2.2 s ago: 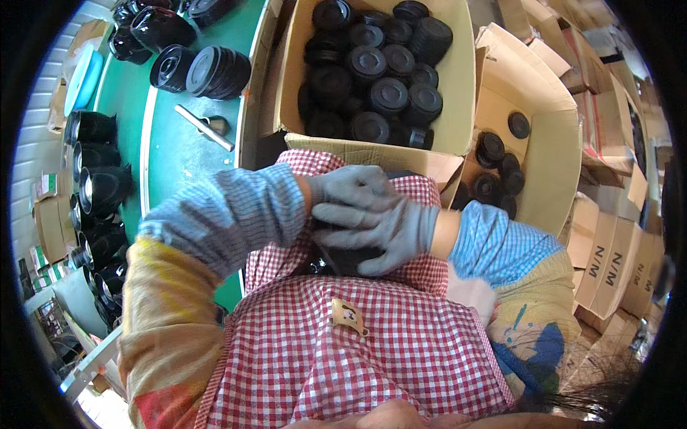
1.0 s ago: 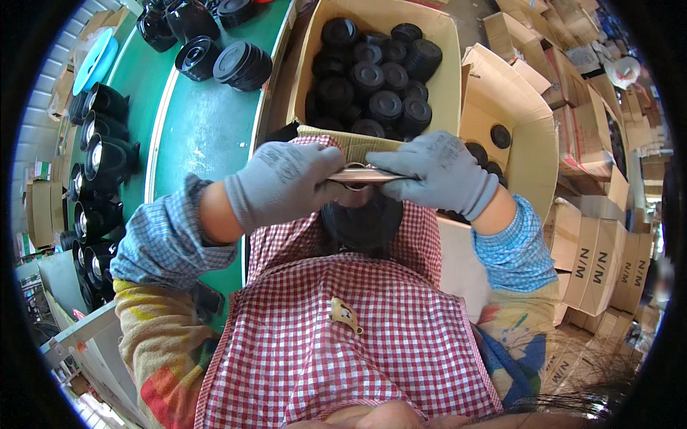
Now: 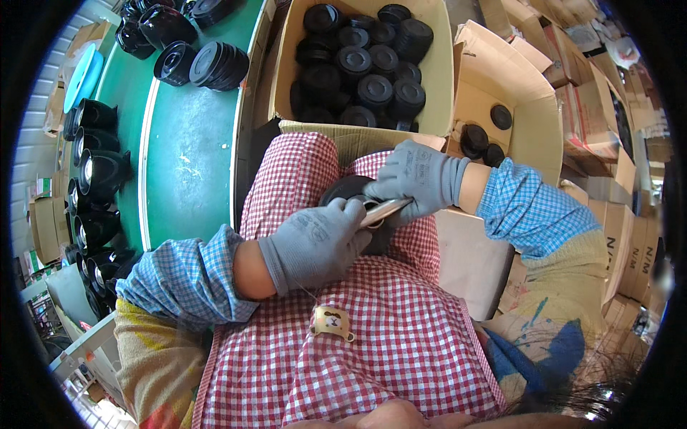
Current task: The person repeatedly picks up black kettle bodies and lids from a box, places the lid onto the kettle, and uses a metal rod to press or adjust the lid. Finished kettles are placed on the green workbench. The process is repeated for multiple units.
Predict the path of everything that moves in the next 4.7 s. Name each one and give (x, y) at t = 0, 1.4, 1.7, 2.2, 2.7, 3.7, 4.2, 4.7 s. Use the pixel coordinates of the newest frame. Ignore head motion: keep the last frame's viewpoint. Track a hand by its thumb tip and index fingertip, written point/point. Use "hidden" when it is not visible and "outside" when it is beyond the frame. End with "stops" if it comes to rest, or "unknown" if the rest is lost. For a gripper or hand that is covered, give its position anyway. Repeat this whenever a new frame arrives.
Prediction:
black kettle body: (360, 220) (324, 193) (163, 134) (122, 76) (123, 66) stops
round black lid: (356, 206) (315, 148) (189, 156) hidden hidden hidden hidden hidden
metal T-handle socket wrench: (378, 213) (420, 128) (303, 99) (199, 141) stops
black kettle body: (97, 116) (97, 116) (97, 116) (97, 116) (90, 105) (278, 137) (357, 205) (346, 200)
left hand: (364, 239)/(353, 223) (291, 223)/(297, 213) (159, 175)/(159, 167) (129, 77)/(128, 82) (89, 103)/(80, 104) (252, 181)/(258, 164) (363, 244)/(365, 228) (208, 82)/(199, 68)
right hand: (393, 222)/(358, 188) (418, 155)/(434, 119) (328, 120)/(318, 83) (226, 151)/(210, 123) (353, 143)/(354, 124) (331, 115)/(335, 76) (364, 184)/(344, 168) (391, 132)/(382, 116)

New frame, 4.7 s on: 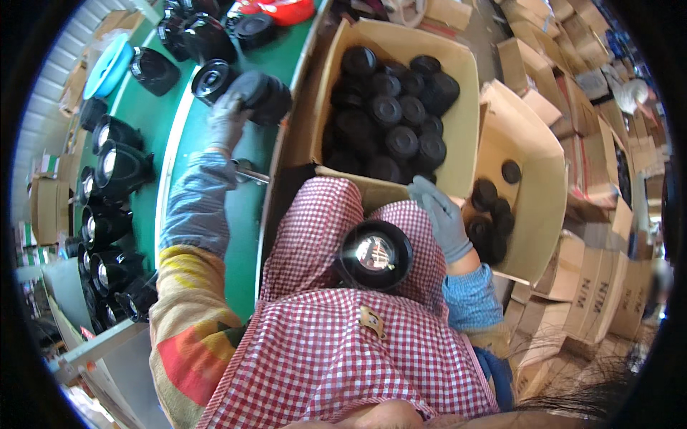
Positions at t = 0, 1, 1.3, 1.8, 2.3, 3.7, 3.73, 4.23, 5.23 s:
metal T-handle socket wrench: (246, 172) (246, 172) (246, 172) (246, 172) (246, 172) (246, 172) (246, 172) (246, 172) (385, 241)
black kettle body: (375, 255) (379, 283) (379, 284) (382, 281) (368, 279) (352, 285) (355, 288) (361, 273) (381, 274)
round black lid: (249, 90) (382, 275) (382, 273) (390, 271) (378, 265) hidden hidden hidden (386, 270)
left hand: (247, 111)/(240, 95) (367, 259)/(380, 256) (369, 259)/(380, 256) (380, 290)/(389, 232) (370, 257)/(364, 197) (406, 240)/(401, 229) (405, 241)/(404, 231) (371, 203)/(367, 195) (372, 263)/(371, 243)
right hand: (424, 197)/(416, 180) (391, 269)/(397, 271) (394, 266)/(393, 267) (414, 235)/(404, 207) (379, 302)/(372, 268) (363, 298)/(339, 280) (369, 297)/(345, 277) (371, 279)/(355, 247) (401, 248)/(382, 227)

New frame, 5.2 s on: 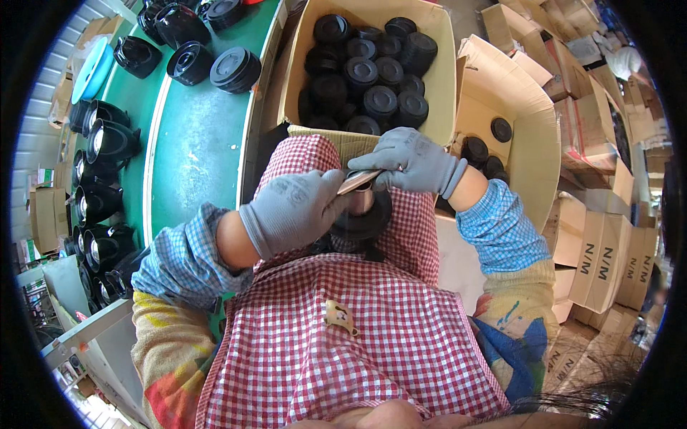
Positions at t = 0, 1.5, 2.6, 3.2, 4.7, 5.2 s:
metal T-handle socket wrench: (357, 184) (377, 168) (217, 140) stops
black kettle body: (360, 225) (360, 225) (137, 66) (138, 56) stops
round black lid: (360, 212) (354, 192) hidden hidden hidden hidden
black kettle body: (105, 116) (105, 116) (105, 116) (105, 116) (343, 201) (348, 197)
left hand: (340, 201)/(339, 183) (331, 139)/(338, 118) (145, 72)/(145, 76) (147, 64)/(131, 73) (379, 220)/(370, 212) (246, 80)/(229, 61)
right hand: (373, 188)/(350, 167) (391, 205)/(387, 151) (242, 152)/(227, 125) (317, 147)/(313, 126) (369, 181)/(356, 160) (387, 165)/(380, 147)

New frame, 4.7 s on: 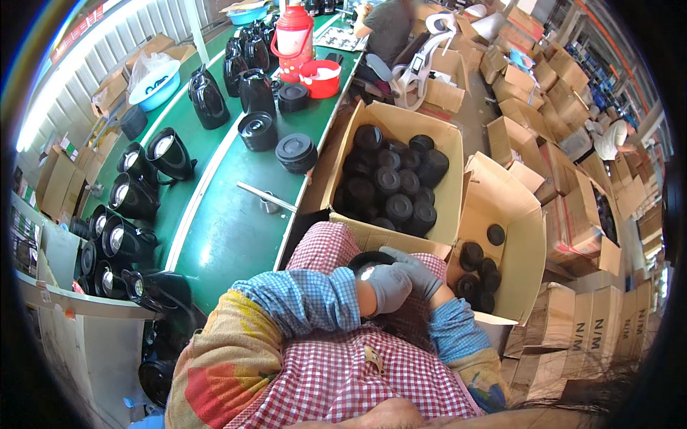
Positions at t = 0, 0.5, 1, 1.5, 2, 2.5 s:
black kettle body: (374, 275) (380, 270) (380, 270) (378, 290) (376, 294) (380, 300)
round black lid: (294, 148) (301, 147) (355, 178) (385, 270) (381, 274) (388, 276)
left hand: (397, 295)/(390, 289) (306, 164)/(295, 143) (329, 189)/(339, 171) (371, 251)/(383, 259) (372, 264)/(384, 265) (374, 279)/(385, 268)
right hand: (391, 265)/(382, 248) (408, 253)/(404, 239) (428, 209)/(418, 194) (396, 271)/(388, 270) (388, 276)/(394, 278) (394, 274)/(390, 273)

